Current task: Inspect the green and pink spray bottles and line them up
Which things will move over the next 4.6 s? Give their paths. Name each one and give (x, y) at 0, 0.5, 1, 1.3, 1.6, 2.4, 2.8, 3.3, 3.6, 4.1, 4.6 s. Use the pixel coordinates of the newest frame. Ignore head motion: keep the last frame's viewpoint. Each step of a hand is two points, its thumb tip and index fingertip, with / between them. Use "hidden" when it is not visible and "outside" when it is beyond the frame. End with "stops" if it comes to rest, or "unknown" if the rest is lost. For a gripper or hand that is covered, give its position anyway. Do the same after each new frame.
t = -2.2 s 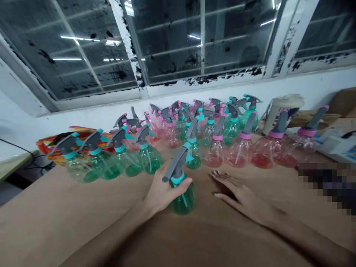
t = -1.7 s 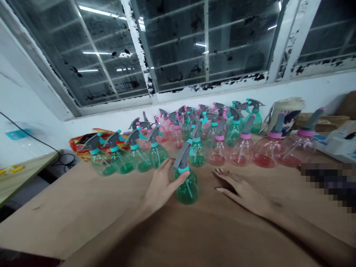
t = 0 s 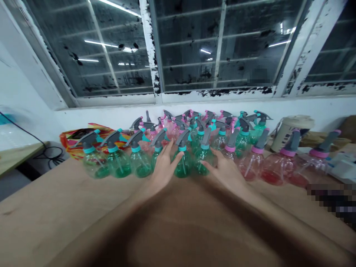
green spray bottle with grey trigger: (204, 155) (203, 156) (204, 171) (199, 201) (197, 222) (193, 194) (194, 191) stops
left hand: (182, 153)/(176, 140) (168, 204)/(166, 181) (178, 206)/(179, 191) (208, 202)/(196, 171) (208, 203)/(210, 179) (202, 180)/(210, 165) (203, 178)/(208, 169) (202, 180)/(207, 171) (200, 181)/(210, 171) (200, 179)/(205, 171) (198, 181)/(206, 165)
right hand: (204, 160)/(211, 148) (199, 157)/(208, 152) (198, 172)/(211, 163) (194, 204)/(206, 190) (182, 259)/(197, 203) (221, 206)/(214, 185) (222, 205)/(216, 185) (223, 204)/(217, 186) stops

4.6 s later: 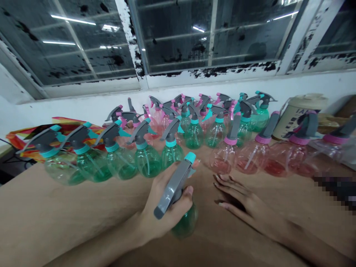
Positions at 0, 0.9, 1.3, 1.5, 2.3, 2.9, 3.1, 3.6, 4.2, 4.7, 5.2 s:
left hand: (190, 189)/(200, 166) (190, 188)/(196, 184) (188, 185)/(197, 170) (188, 185)/(197, 166) unknown

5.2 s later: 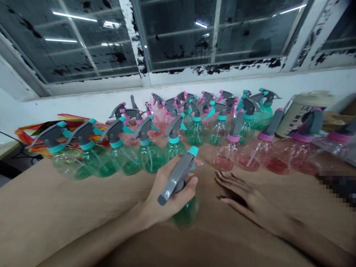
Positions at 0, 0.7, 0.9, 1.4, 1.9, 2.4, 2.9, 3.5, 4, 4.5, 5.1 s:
green spray bottle with grey trigger: (183, 197) (183, 200) (182, 200) (190, 197) (201, 156) (200, 148) (200, 144) stops
pink spray bottle with grey trigger: (228, 149) (228, 149) (228, 149) (228, 149) (228, 149) (228, 149) (228, 149) (236, 155) (267, 226) (233, 225) (219, 190)
left hand: (195, 178)/(199, 166) (199, 182)/(202, 162) (203, 188)/(199, 160) (208, 208)/(193, 153) (189, 221)/(194, 214) (189, 222)/(195, 217) (188, 216)/(195, 212) (193, 207)/(198, 204) (262, 218)/(245, 165) (228, 189)/(241, 165) (219, 173)/(230, 164)
right hand: (226, 201)/(217, 180) (213, 225)/(204, 188) (194, 238)/(197, 187) (185, 209)/(189, 183) (191, 165)/(208, 152) (191, 155)/(208, 142) (245, 149)/(248, 138) (228, 152)/(237, 145) (233, 227)/(239, 201) (215, 233)/(219, 192) (236, 185)/(228, 171)

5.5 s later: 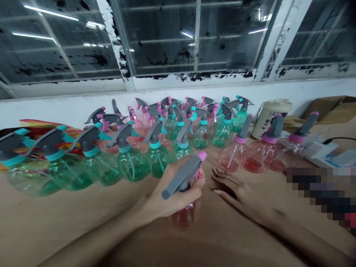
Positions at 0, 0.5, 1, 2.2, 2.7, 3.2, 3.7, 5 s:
left hand: (201, 181)/(202, 181) (195, 187)/(208, 169) (195, 187)/(208, 171) (194, 184)/(210, 170) (197, 179)/(205, 181) (199, 181)/(210, 170) (199, 181)/(210, 172) (198, 179)/(208, 171)

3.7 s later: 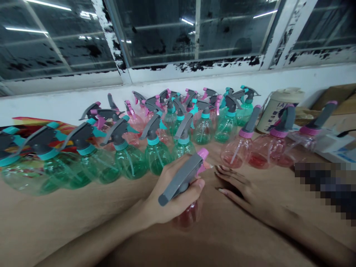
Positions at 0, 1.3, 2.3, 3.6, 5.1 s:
pink spray bottle with grey trigger: (186, 198) (186, 197) (190, 203) (215, 156) (212, 150)
left hand: (200, 181)/(212, 171) (199, 179)/(210, 170) (204, 180)/(209, 159) (186, 227)/(189, 200) (184, 230)/(190, 209)

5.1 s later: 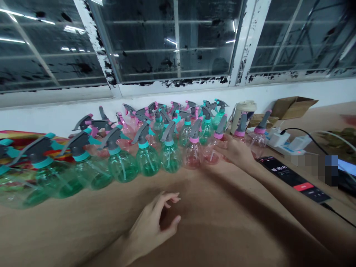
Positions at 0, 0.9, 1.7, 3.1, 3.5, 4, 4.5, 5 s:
pink spray bottle with grey trigger: (215, 145) (206, 190) (167, 204) (159, 187) (159, 188) (159, 188) (158, 188) (159, 186)
left hand: (173, 218)/(177, 199) (176, 214)/(179, 200) (176, 187)/(181, 171) (171, 175)/(170, 177) (170, 176)/(167, 181) (171, 177)/(172, 176) stops
right hand: (213, 144)/(219, 139) (203, 197)/(212, 179) (186, 219)/(182, 184) (191, 198)/(183, 180) stops

